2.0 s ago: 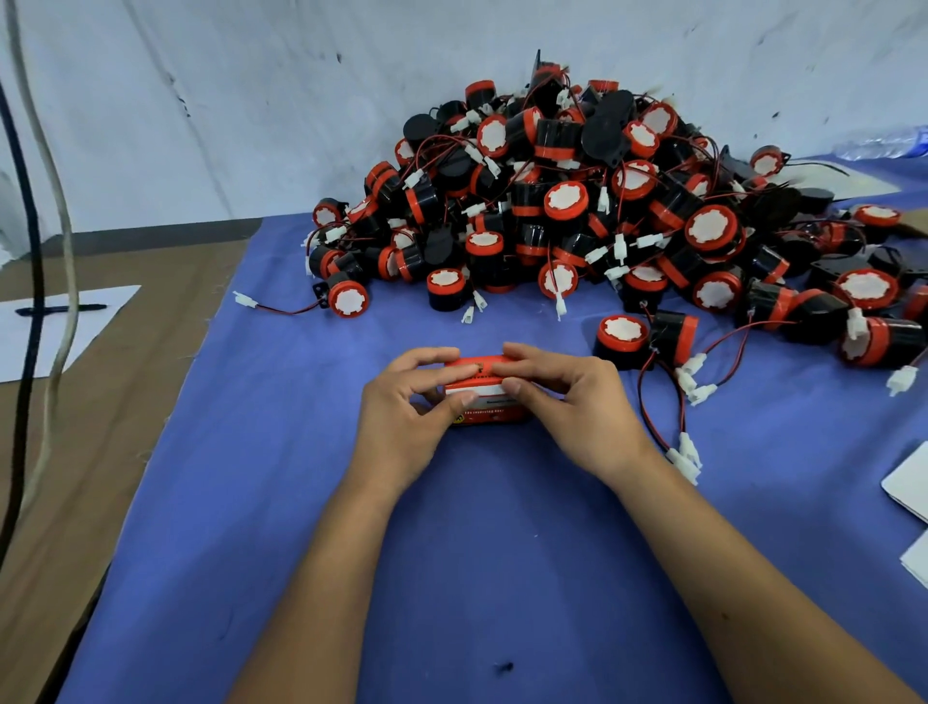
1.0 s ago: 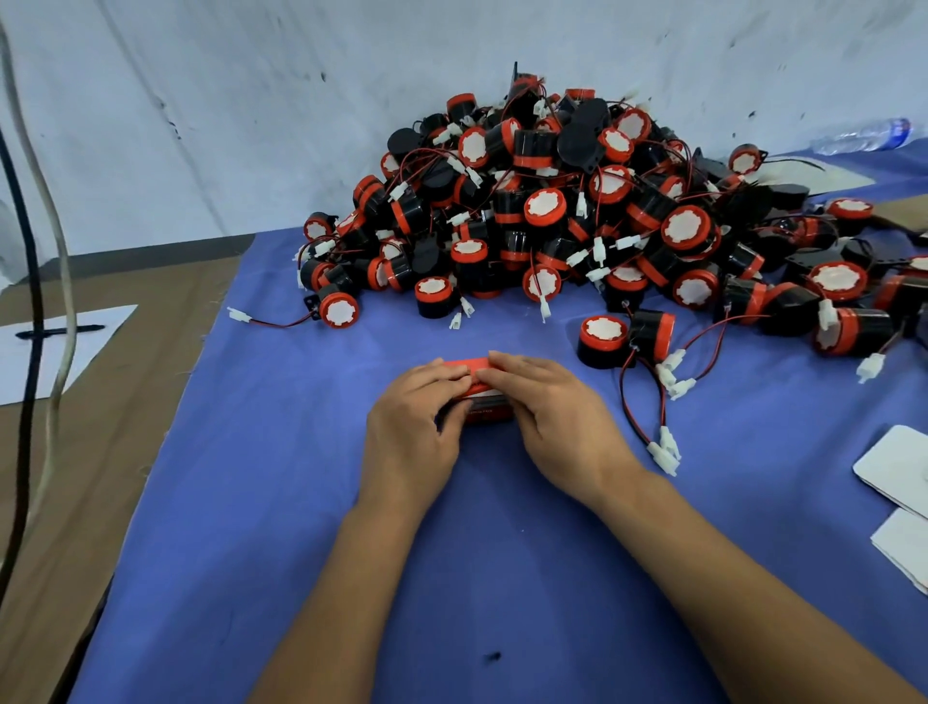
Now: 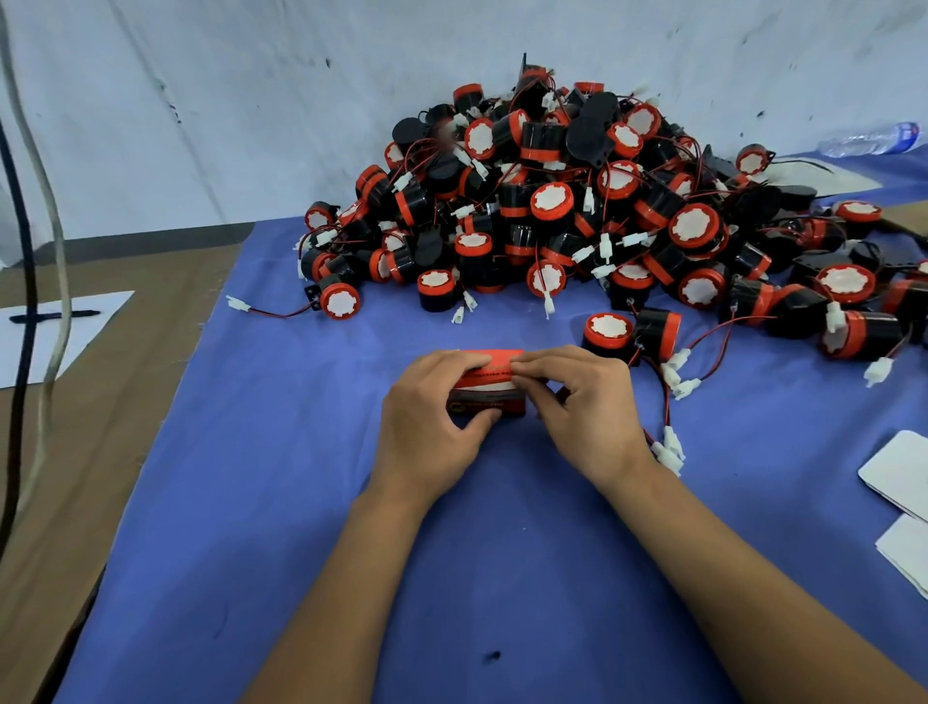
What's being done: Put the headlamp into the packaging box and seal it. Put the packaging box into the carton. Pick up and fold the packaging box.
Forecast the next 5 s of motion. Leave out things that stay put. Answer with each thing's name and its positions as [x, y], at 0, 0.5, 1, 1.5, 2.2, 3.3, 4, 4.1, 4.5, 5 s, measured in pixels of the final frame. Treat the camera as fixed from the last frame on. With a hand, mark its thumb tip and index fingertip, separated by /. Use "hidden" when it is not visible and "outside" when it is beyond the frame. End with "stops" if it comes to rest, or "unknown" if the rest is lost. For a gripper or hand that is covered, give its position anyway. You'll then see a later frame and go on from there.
red printed packaging box: [487, 383] [499, 377] [488, 389] outside hidden hidden hidden hidden hidden hidden
red and white packaging box: [903, 501] [903, 501] [903, 501] [903, 501] [903, 501] outside [465, 373] [458, 390] [492, 379] [490, 386]
left hand: [494, 412]/[484, 358] [487, 392]/[494, 381] [495, 403]/[486, 361] outside outside [838, 365]/[844, 371] [375, 335]/[425, 346] [370, 328]/[435, 343] [522, 466]/[433, 291] [515, 445]/[459, 283]
right hand: [523, 378]/[521, 365] [521, 396]/[511, 379] [506, 416]/[510, 396] outside outside [880, 532]/outside [442, 413]/[480, 342] [442, 410]/[476, 357] [488, 354]/[466, 390] [490, 349]/[464, 378]

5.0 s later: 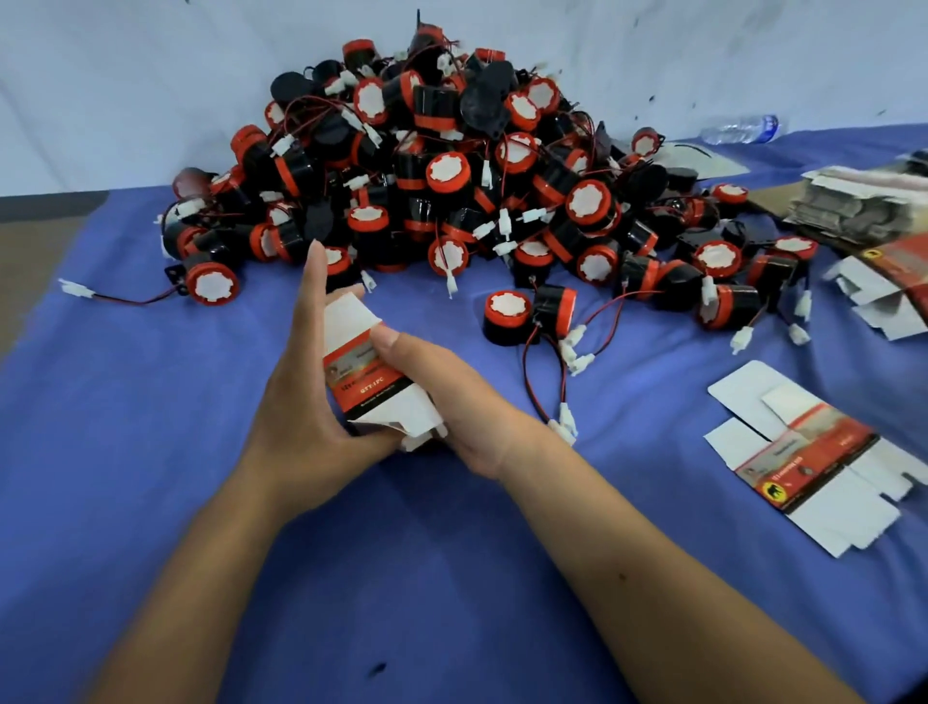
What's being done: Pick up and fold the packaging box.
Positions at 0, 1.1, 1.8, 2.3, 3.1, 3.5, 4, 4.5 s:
red and white packaging box: [370, 375] [323, 331] [377, 368] [313, 358] [294, 347] [328, 347] [305, 358] [312, 358]
left hand: [408, 436]/[326, 259] [328, 351]/[330, 309] [368, 363]/[318, 270] [316, 325]/[337, 310] [293, 311]/[304, 301] [317, 317]/[321, 286] [285, 317]/[312, 296] [281, 318]/[362, 329]
right hand: [368, 334]/[348, 367] [342, 380]/[357, 325] [352, 362]/[339, 369] [342, 388]/[327, 367] [335, 391]/[319, 336] [352, 372]/[353, 348] [314, 401]/[349, 337] [333, 373]/[353, 286]

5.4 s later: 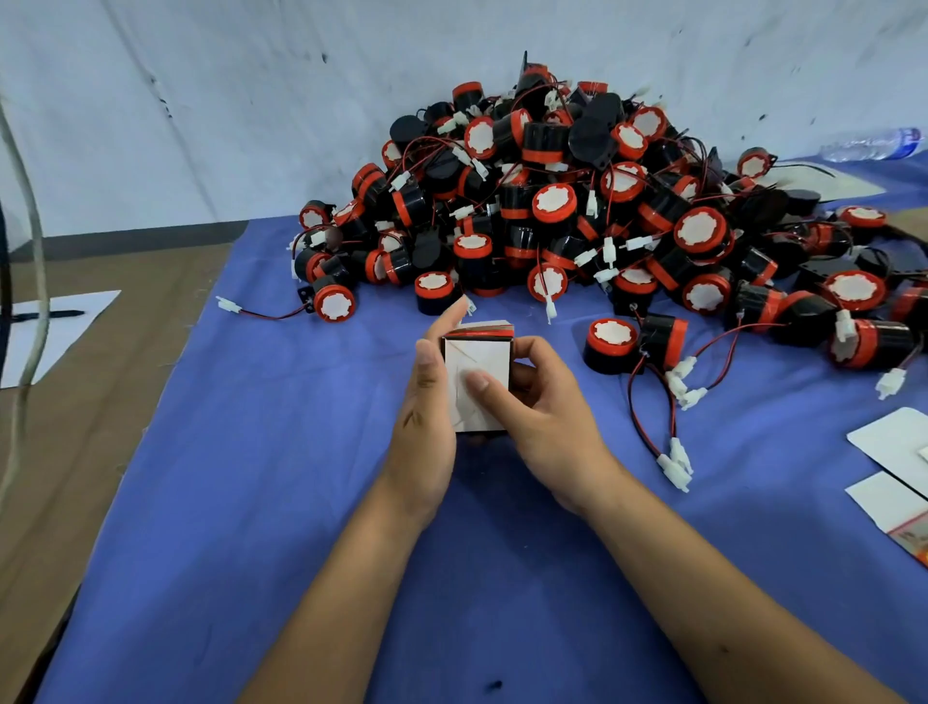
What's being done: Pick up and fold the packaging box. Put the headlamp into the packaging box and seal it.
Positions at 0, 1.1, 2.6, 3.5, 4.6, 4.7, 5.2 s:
red and white packaging box: [477, 379] [391, 363] [455, 381] [466, 383] [476, 376] [476, 377] [483, 365]
black and red headlamp: [435, 290] [435, 290] [461, 365] [467, 393] hidden hidden hidden
left hand: [425, 338]/[465, 302] [357, 378]/[341, 346] [436, 395]/[447, 364] [471, 381]/[453, 367] [476, 387]/[475, 370] [476, 387]/[477, 370] [475, 389]/[484, 369]
right hand: [470, 375]/[483, 363] [450, 294]/[442, 289] [436, 391]/[462, 334] [501, 382]/[496, 385] [491, 401]/[467, 374] [490, 406]/[464, 377] [469, 369]/[462, 393]

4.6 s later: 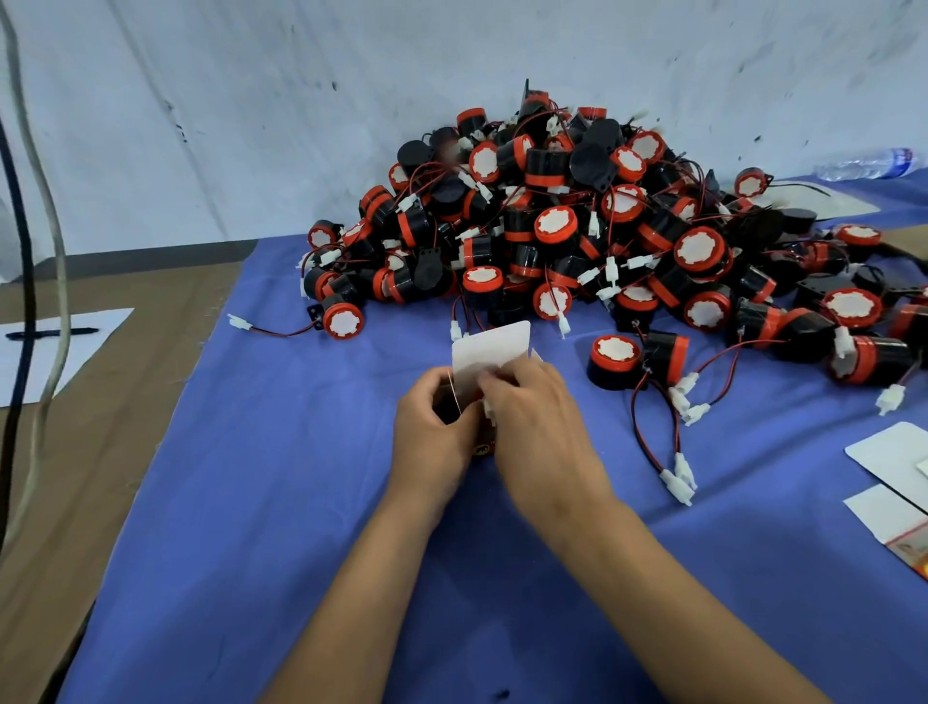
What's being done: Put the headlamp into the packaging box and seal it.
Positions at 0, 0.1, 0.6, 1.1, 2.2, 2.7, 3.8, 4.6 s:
red and white packaging box: [483, 392] [483, 393] [490, 382] [495, 385] [503, 404] [488, 421] [481, 418] [481, 414]
left hand: [483, 402]/[482, 386] [483, 402]/[484, 386] [482, 405]/[491, 385] [490, 404]/[497, 381] [475, 445]/[484, 382] [474, 412]/[477, 383] [488, 446]/[476, 400] [472, 419]/[470, 411]
right hand: [498, 416]/[474, 390] [497, 422]/[472, 393] [476, 385]/[470, 409] [482, 388]/[473, 399] [565, 343]/[537, 360] [509, 396]/[487, 376] [488, 434]/[480, 392] [502, 414]/[484, 399]

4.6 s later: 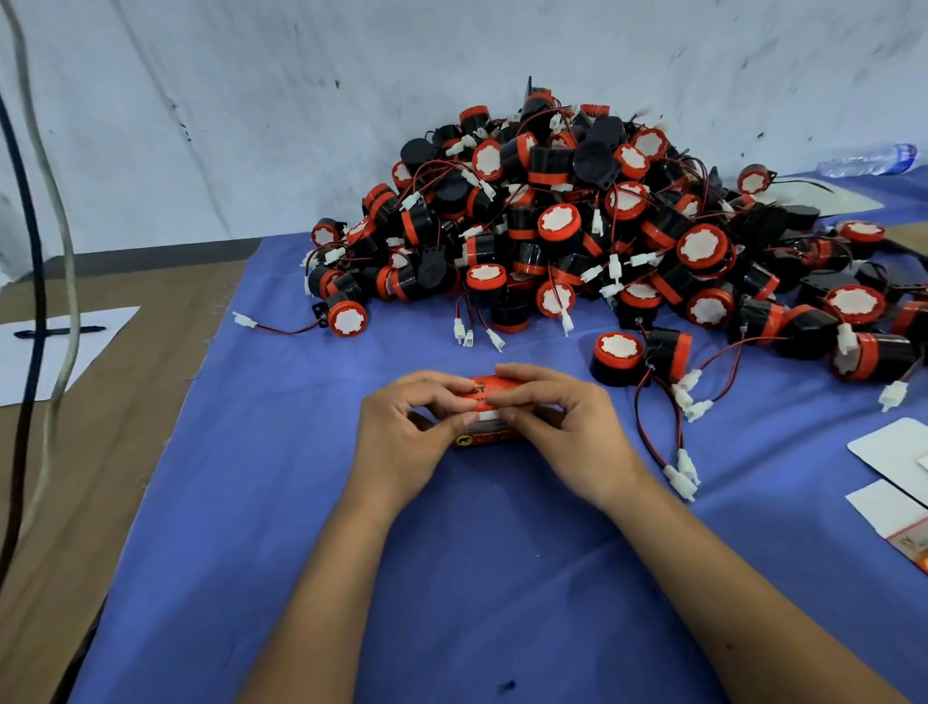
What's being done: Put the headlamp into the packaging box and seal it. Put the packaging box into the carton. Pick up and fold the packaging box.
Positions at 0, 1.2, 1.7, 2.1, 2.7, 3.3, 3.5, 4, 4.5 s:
red and white packaging box: [486, 411] outside hidden hidden hidden hidden hidden hidden hidden
red and white packaging box: [895, 491] [895, 491] [895, 491] [895, 491] [793, 430] [508, 365] [519, 360] [491, 390] [451, 397]
left hand: [477, 416]/[475, 408] outside outside outside [829, 403]/[833, 394] [418, 392]/[411, 348] [526, 472]/[451, 318] [512, 433]/[440, 297] [470, 379]/[449, 323]
right hand: [506, 411]/[489, 396] outside unknown

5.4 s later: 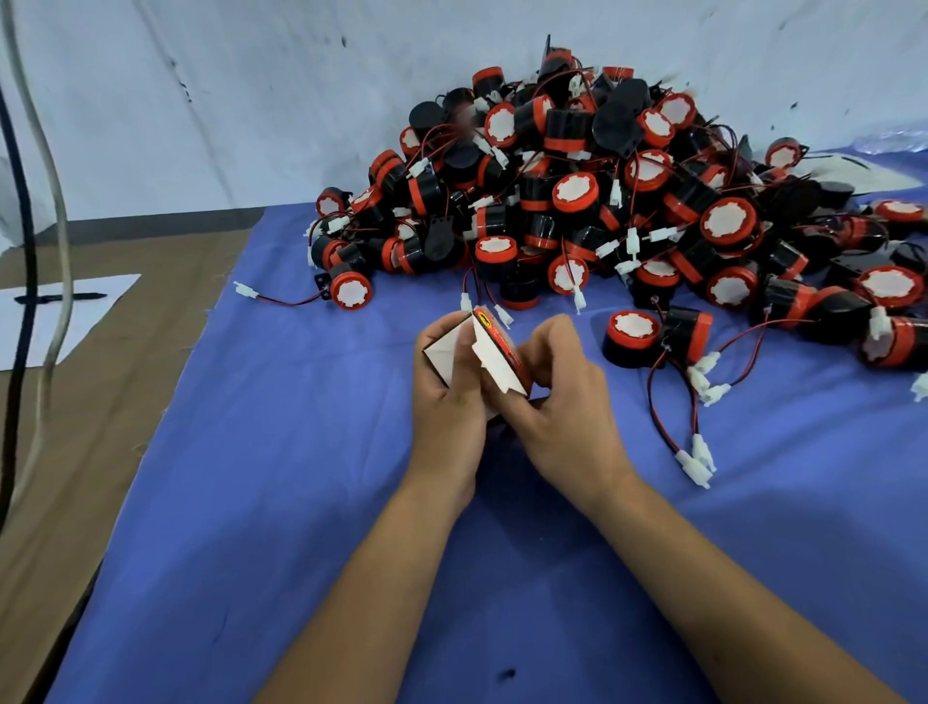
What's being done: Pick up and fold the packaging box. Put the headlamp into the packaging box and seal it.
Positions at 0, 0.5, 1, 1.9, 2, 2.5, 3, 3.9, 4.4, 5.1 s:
red and white packaging box: [480, 360] [483, 362] [518, 367] [461, 364] [466, 365] [449, 357] [452, 363] [464, 357] [468, 361] [475, 376]
black and red headlamp: [496, 255] [496, 255] [496, 255] [496, 255] [496, 255] [489, 242] [522, 289] [471, 364] [465, 376] hidden
left hand: [474, 330]/[472, 319] [473, 329]/[475, 309] [479, 335]/[513, 310] [420, 376]/[419, 338] [421, 377]/[434, 350] [401, 375]/[412, 351] [408, 370]/[421, 351] [452, 361]/[460, 346] [472, 362]/[457, 345] [482, 388]/[483, 371]
right hand: [483, 369]/[526, 370] [475, 386]/[496, 349] [505, 370]/[504, 345] [502, 364]/[502, 327] [498, 364]/[498, 344] [498, 292]/[461, 250] [472, 296]/[514, 281] [495, 399]/[461, 380] [513, 355]/[505, 363] [488, 354]/[478, 367]

